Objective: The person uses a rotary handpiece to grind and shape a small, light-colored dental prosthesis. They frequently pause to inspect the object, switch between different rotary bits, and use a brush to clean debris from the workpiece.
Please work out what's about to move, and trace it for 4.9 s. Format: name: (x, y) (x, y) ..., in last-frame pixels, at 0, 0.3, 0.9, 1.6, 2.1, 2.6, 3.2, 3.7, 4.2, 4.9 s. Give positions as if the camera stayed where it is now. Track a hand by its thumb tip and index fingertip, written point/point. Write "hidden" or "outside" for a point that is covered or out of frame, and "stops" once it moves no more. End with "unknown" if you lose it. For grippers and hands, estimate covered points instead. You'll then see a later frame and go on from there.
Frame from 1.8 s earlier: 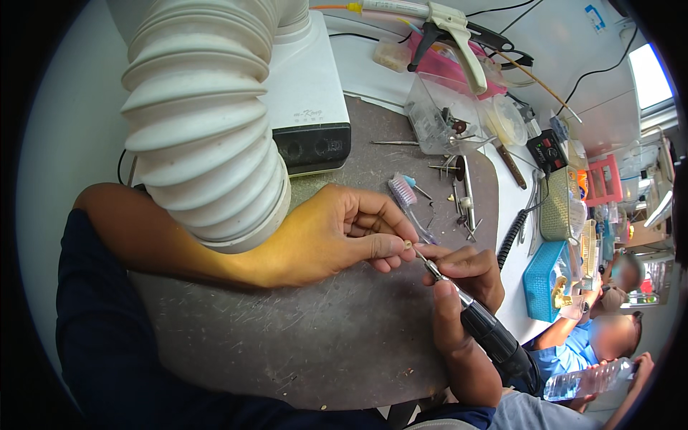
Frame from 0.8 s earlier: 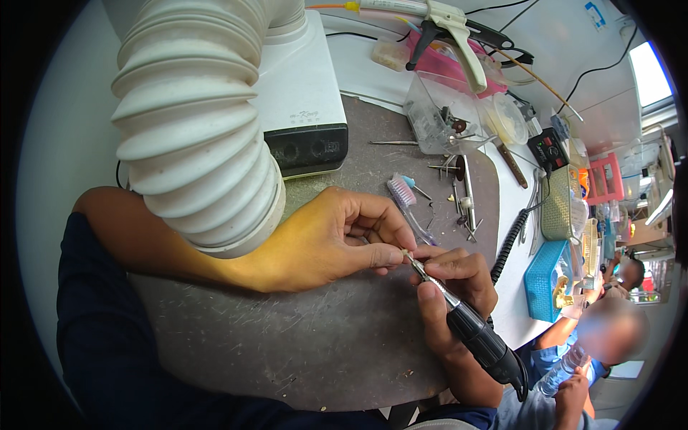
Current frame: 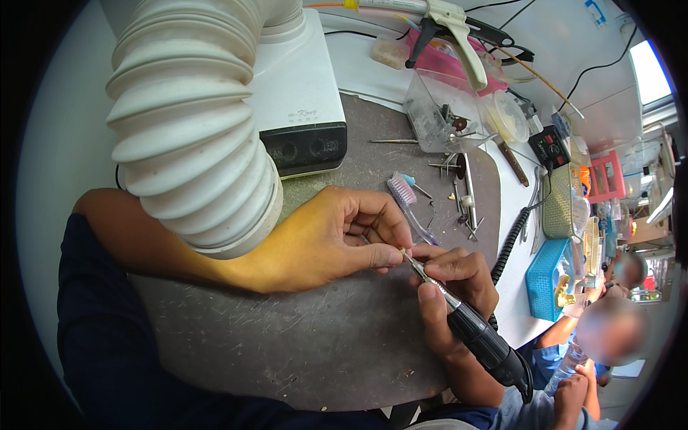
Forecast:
black rotary handpiece: (471, 328) (471, 328) (469, 327) (469, 326) (473, 319) (474, 318) (487, 326) (476, 331) (472, 332) (472, 313)
left hand: (397, 263)/(402, 248) (395, 266)/(402, 250) (394, 264)/(398, 251) (399, 250)/(399, 247) (389, 263)/(392, 253) (393, 248)/(393, 242) (408, 249)/(415, 241) (405, 257)/(410, 244) (404, 267)/(408, 248) (406, 258)/(408, 245)
right hand: (419, 286)/(433, 272) (419, 289)/(433, 275) (417, 289)/(432, 273) (414, 284)/(427, 269) (419, 280)/(426, 269) (424, 277)/(431, 263) (455, 280)/(468, 265) (434, 288)/(450, 272) (425, 293)/(440, 274) (426, 270)/(451, 247)

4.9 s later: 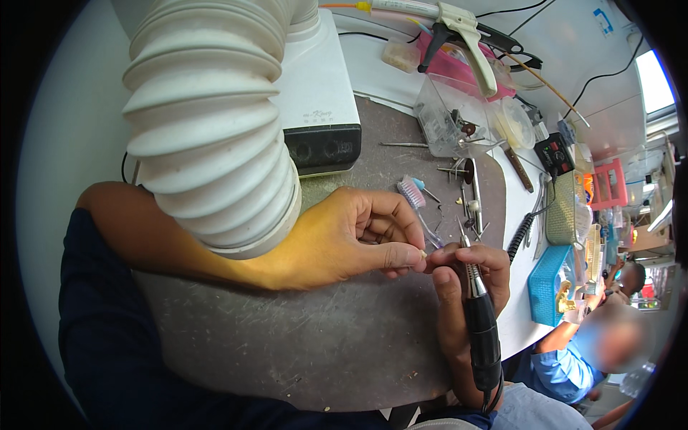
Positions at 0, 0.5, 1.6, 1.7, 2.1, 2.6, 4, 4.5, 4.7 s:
black rotary handpiece: (479, 317) (476, 317) (502, 323) (503, 324) (492, 328) (485, 331) (470, 323) (460, 314) (457, 312)
small light-colored dental prosthesis: (423, 254) (427, 264) (422, 245) (422, 246) (423, 249) (417, 259) (394, 251) (388, 246) (389, 244)
left hand: (418, 262)/(420, 249) (418, 268)/(422, 256) (422, 251)/(427, 241) (423, 252)/(428, 242) (422, 258)/(428, 246) (415, 266)/(418, 257) (395, 245)/(392, 246) (392, 243)/(383, 246) (393, 239)/(383, 244)
right hand: (435, 274)/(460, 252) (429, 271)/(450, 252) (474, 284)/(468, 264) (474, 283)/(474, 268) (449, 289)/(460, 274) (434, 292)/(443, 277) (424, 284)/(429, 269) (424, 283)/(427, 270) (419, 280)/(422, 270)

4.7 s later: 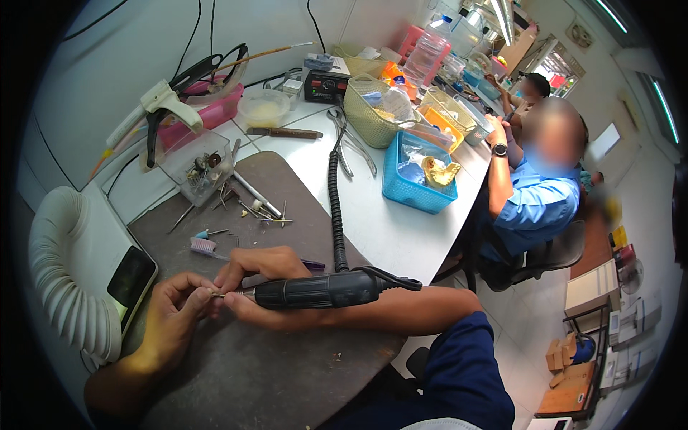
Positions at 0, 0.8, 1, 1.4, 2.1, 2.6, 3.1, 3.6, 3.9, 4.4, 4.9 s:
black rotary handpiece: (298, 292) (302, 292) (303, 295) (304, 293) (312, 297) (311, 300) (313, 285) (320, 289) (319, 281) (314, 285) (301, 266)
small light-colored dental prosthesis: (213, 292) (219, 295) (221, 296) (220, 296) (223, 298) (224, 301) (220, 297) (226, 295) (224, 291) (219, 292) (212, 289)
left hand: (207, 288)/(214, 294) (209, 290)/(218, 298) (210, 291)/(219, 300) (210, 292)/(219, 301) (213, 292)/(222, 305) (218, 300)/(224, 304) (220, 304)/(223, 296) (230, 309)/(227, 292) (229, 306)/(226, 288) (223, 302)/(217, 289) (213, 296)/(205, 284)
right hand: (232, 301)/(234, 292) (233, 301)/(235, 291) (234, 305)/(235, 293) (235, 304)/(236, 293) (237, 303)/(238, 293) (237, 305)/(241, 295) (238, 297)/(241, 289) (252, 297)/(249, 287) (251, 288)/(251, 280) (240, 292)/(242, 285) (233, 280)/(239, 276)

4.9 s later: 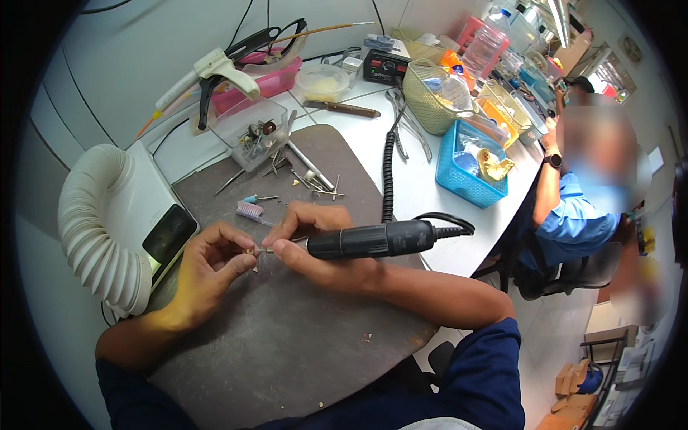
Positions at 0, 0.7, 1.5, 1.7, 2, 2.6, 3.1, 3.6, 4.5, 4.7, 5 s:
black rotary handpiece: (349, 242) (403, 151) (359, 171) stops
small light-colored dental prosthesis: (255, 253) hidden hidden hidden hidden hidden hidden (274, 239) hidden hidden hidden
purple toothbrush: (275, 224) (275, 224) (275, 224) (275, 224) (275, 224) (275, 224) (309, 223) (358, 252) (299, 207) (288, 205) (288, 205)
left hand: (254, 260)/(249, 247) (252, 242)/(249, 236) (259, 237)/(261, 228) (256, 247)/(258, 239) (258, 248)/(259, 238) (260, 242)/(262, 232) (254, 240)/(256, 231) (274, 247)/(276, 234) (272, 250)/(276, 244) (269, 252)/(273, 245) (267, 260)/(271, 251)
right hand: (279, 246)/(285, 244) (351, 129)/(348, 159) (381, 169)/(401, 159) outside/(342, 414) unknown

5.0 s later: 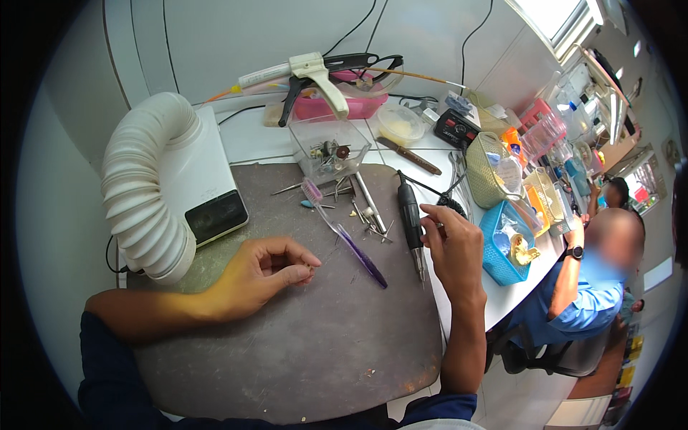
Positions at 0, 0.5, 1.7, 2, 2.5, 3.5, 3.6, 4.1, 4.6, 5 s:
black rotary handpiece: (411, 224) (407, 223) (375, 267) (384, 286) (391, 287) (386, 289) stops
left hand: (308, 273)/(313, 266) (316, 258)/(320, 253) (312, 246)/(324, 244) (309, 249)/(320, 246) (310, 243)/(321, 242) (306, 248)/(314, 244) stops
right hand: (424, 219)/(426, 217) (396, 234)/(420, 245) (360, 270)/(362, 193) (338, 270)/(347, 240) (338, 268)/(347, 249) (326, 267)/(333, 251) (324, 265)/(332, 252) stops

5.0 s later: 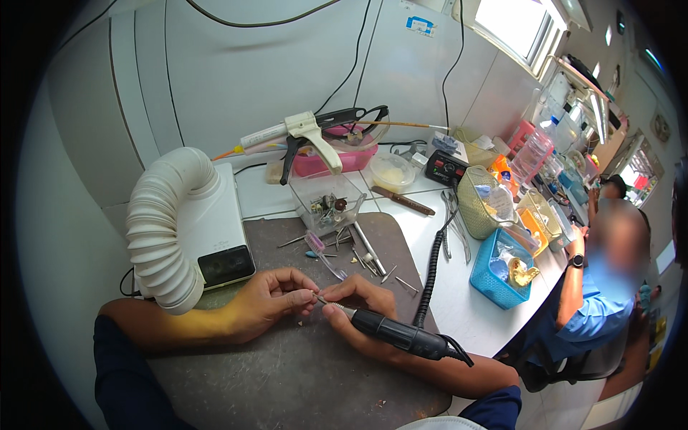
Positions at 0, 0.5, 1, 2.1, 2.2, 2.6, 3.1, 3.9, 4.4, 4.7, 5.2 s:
left hand: (308, 293)/(315, 290) (312, 295)/(317, 292) (312, 296)/(319, 293) (311, 295)/(317, 294) (313, 295)/(319, 294) (311, 295)/(316, 293) (312, 295)/(316, 291) (322, 296)/(329, 292) (320, 295)/(327, 291) stops
right hand: (327, 308)/(331, 297) (328, 308)/(331, 298) (329, 311)/(333, 298) (328, 310)/(332, 299) (332, 309)/(336, 298) (327, 309)/(331, 299) (329, 307)/(332, 298) (341, 305)/(346, 296) (337, 308)/(344, 297) (357, 292)/(359, 283) (336, 304)/(343, 287)

